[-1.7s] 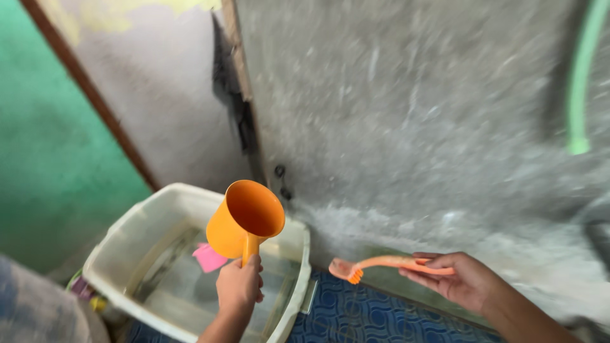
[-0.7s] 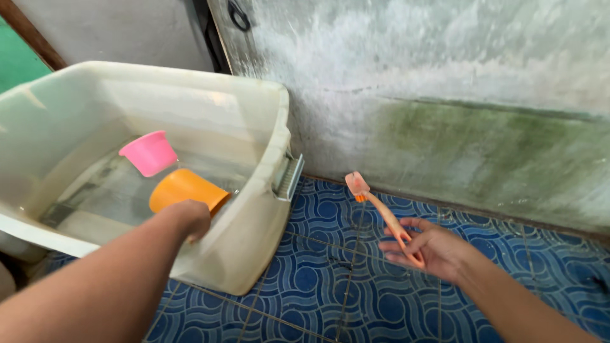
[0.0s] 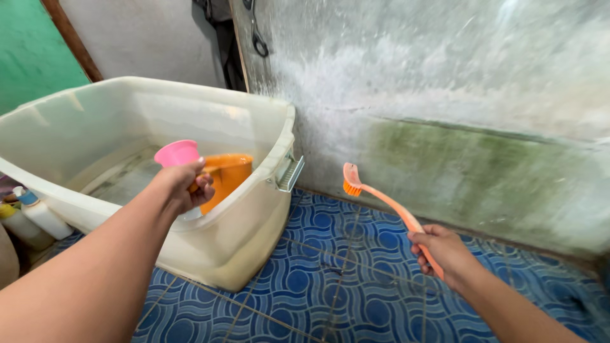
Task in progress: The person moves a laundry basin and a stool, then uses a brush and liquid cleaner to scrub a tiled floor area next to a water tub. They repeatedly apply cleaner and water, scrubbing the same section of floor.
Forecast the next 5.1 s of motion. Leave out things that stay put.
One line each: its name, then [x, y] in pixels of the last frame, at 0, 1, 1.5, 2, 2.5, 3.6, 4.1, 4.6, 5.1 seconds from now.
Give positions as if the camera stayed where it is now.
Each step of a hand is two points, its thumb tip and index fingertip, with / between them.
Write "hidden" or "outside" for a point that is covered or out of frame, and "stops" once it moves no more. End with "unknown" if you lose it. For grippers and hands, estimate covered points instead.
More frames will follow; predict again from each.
orange plastic water dipper: [225, 179] [299, 112] [318, 100] [374, 112] [300, 57] [206, 200] [240, 72] [368, 107] [458, 174]
orange long-handled scrub brush: [393, 204] [492, 244] [510, 271] [551, 303] [538, 299] [426, 240] [434, 226] [485, 248] [494, 274]
left hand: [200, 158]/[202, 170] [298, 93]/[291, 101] [330, 118]/[316, 112] [368, 173]/[371, 171] [288, 142]/[290, 133] [202, 174]/[197, 186] [207, 66]/[210, 80] [339, 107]/[332, 118] [445, 201]/[427, 189]
right hand: [410, 235]/[412, 235] [485, 254]/[476, 234] [500, 274]/[489, 251] [526, 293]/[524, 271] [521, 286]/[514, 270] [451, 267]/[446, 250] [457, 255]/[454, 236] [474, 241]/[463, 226] [475, 257]/[465, 244]

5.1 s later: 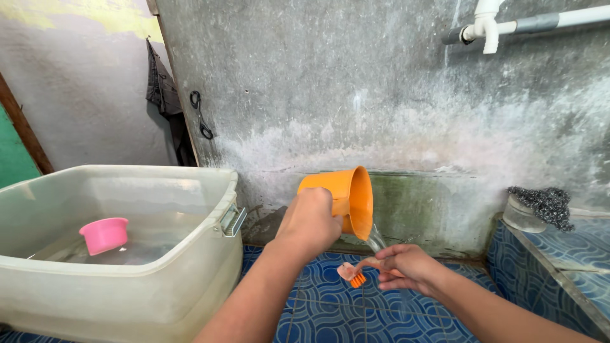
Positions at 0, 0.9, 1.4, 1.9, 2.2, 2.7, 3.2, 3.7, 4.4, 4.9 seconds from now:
orange plastic water dipper: [340, 200] [347, 197] [400, 219] [440, 218] [459, 223] [452, 219] [306, 135] [187, 225] [184, 243] [189, 226]
orange long-handled scrub brush: [372, 262] [480, 281] [566, 338] [589, 320] stops
white bottle with purple pump: hidden outside outside outside outside outside [479, 238] [376, 251] [348, 260] [381, 258]
left hand: [335, 218]/[325, 213] [342, 226]/[336, 215] [373, 226]/[379, 236] [414, 228]/[419, 237] [430, 233]/[435, 242] [419, 229]/[423, 238] [276, 173]/[282, 175] [180, 232]/[178, 242] [181, 241]/[180, 248] [155, 211]/[162, 215]
right hand: [382, 265]/[377, 258] [507, 272]/[496, 267] outside outside outside outside [499, 197]/[492, 189] [393, 216]/[385, 208] [366, 234]/[359, 227] [405, 227]/[399, 218]

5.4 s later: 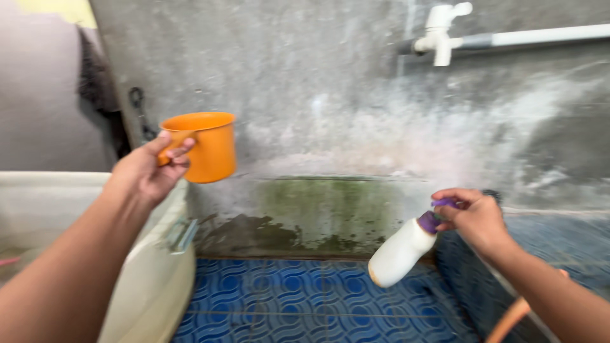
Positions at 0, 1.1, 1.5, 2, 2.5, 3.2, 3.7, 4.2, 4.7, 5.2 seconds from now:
orange plastic water dipper: [201, 147] [505, 233] [514, 246] [535, 244] stops
orange long-handled scrub brush: [508, 320] [508, 320] [508, 320] [508, 320] [508, 320] [428, 304] [400, 309] [400, 318] [405, 320] [386, 305]
white bottle with purple pump: [403, 250] outside outside [486, 299] [369, 301] [338, 313] [338, 322] [338, 322] [330, 310] [251, 337]
left hand: [168, 132]/[173, 135] [476, 219]/[486, 230] [474, 243]/[470, 252] [491, 280]/[501, 238] [381, 275]/[389, 267] [340, 291]/[332, 281] [357, 302]/[330, 260] [361, 307]/[331, 260] [321, 289]/[319, 280] [249, 316]/[243, 306]
right hand: [439, 209]/[434, 199] outside outside [503, 267]/[496, 250] [509, 316]/[484, 298] [462, 320]/[464, 320] [434, 337]/outside outside outside [400, 322]/[403, 328]

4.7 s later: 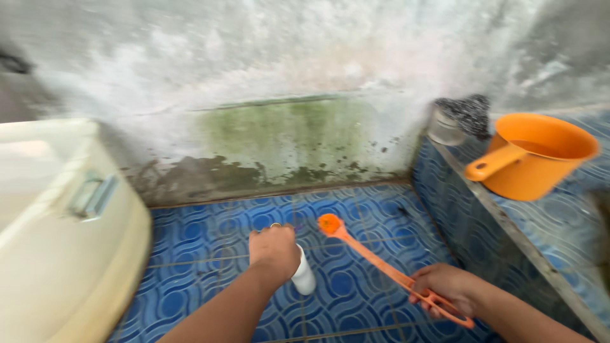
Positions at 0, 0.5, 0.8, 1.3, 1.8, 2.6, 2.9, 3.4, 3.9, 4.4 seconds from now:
orange long-handled scrub brush: [386, 268] [364, 258] [343, 254] [303, 252] [231, 313] [267, 213] [231, 254] [214, 268] [202, 271] [194, 267]
white bottle with purple pump: [301, 271] [206, 323] outside outside outside stops
left hand: [289, 249]/[287, 238] [202, 300]/[196, 287] outside/[126, 331] outside outside/[92, 330] [179, 294]/[161, 249] [180, 292]/[164, 250] [170, 308]/[153, 265] [163, 313]/[146, 270] [162, 315]/[147, 274]
right hand: [413, 290]/[407, 289] [383, 265]/[386, 270] [356, 265]/[357, 252] [334, 250]/[323, 238] [302, 307]/[265, 291] [307, 229]/[290, 207] [292, 264]/[271, 249] [278, 271]/[259, 260] [260, 268]/[250, 267] [263, 263]/[235, 259]

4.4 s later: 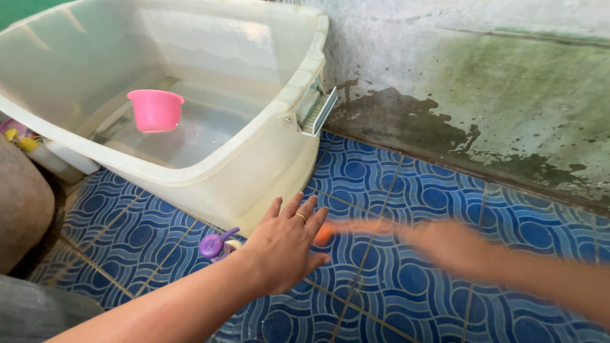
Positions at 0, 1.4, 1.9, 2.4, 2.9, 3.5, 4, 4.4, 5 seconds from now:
orange long-handled scrub brush: [375, 227] [440, 194] [455, 201] [479, 214] [494, 210] [479, 195] [467, 197] [426, 217] [408, 171]
left hand: [329, 259]/[322, 207] [334, 271]/[328, 217] [340, 271]/[335, 217] [347, 272]/[344, 218] [352, 273]/[348, 220] [349, 274]/[345, 220] [336, 271]/[331, 218] [335, 266]/[329, 216] [331, 264]/[325, 217]
right hand: [424, 248]/[391, 226] [481, 227]/[463, 195] [488, 237]/[471, 202] [509, 255]/[498, 222] [528, 252]/[504, 211] [502, 236]/[484, 199] [492, 228]/[480, 200] [473, 253]/[457, 227] [439, 200]/[424, 174]

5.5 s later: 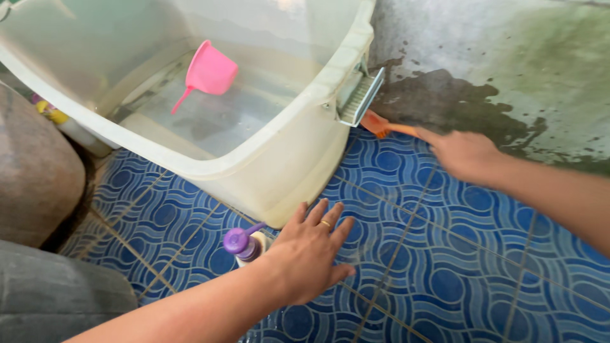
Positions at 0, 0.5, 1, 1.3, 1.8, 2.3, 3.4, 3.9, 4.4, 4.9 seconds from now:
orange long-handled scrub brush: [413, 131] [557, 205] [450, 162] outside [441, 167] [513, 192] [522, 224] [472, 251] [441, 261] [417, 254]
left hand: [353, 272]/[348, 218] [345, 276]/[341, 224] [374, 274]/[371, 223] [372, 279]/[370, 226] [378, 277]/[372, 224] [373, 280]/[369, 225] [385, 269]/[379, 214] [386, 265]/[383, 210] [410, 265]/[403, 207] [405, 265]/[398, 206]
right hand: [436, 151]/[418, 130] [501, 180]/[467, 152] [489, 189]/[454, 161] outside/[602, 221] [468, 186]/[454, 167] [551, 226]/[538, 197] [559, 269]/[552, 241] [521, 294]/[503, 259] [488, 303]/[465, 271] [455, 291]/[436, 257]

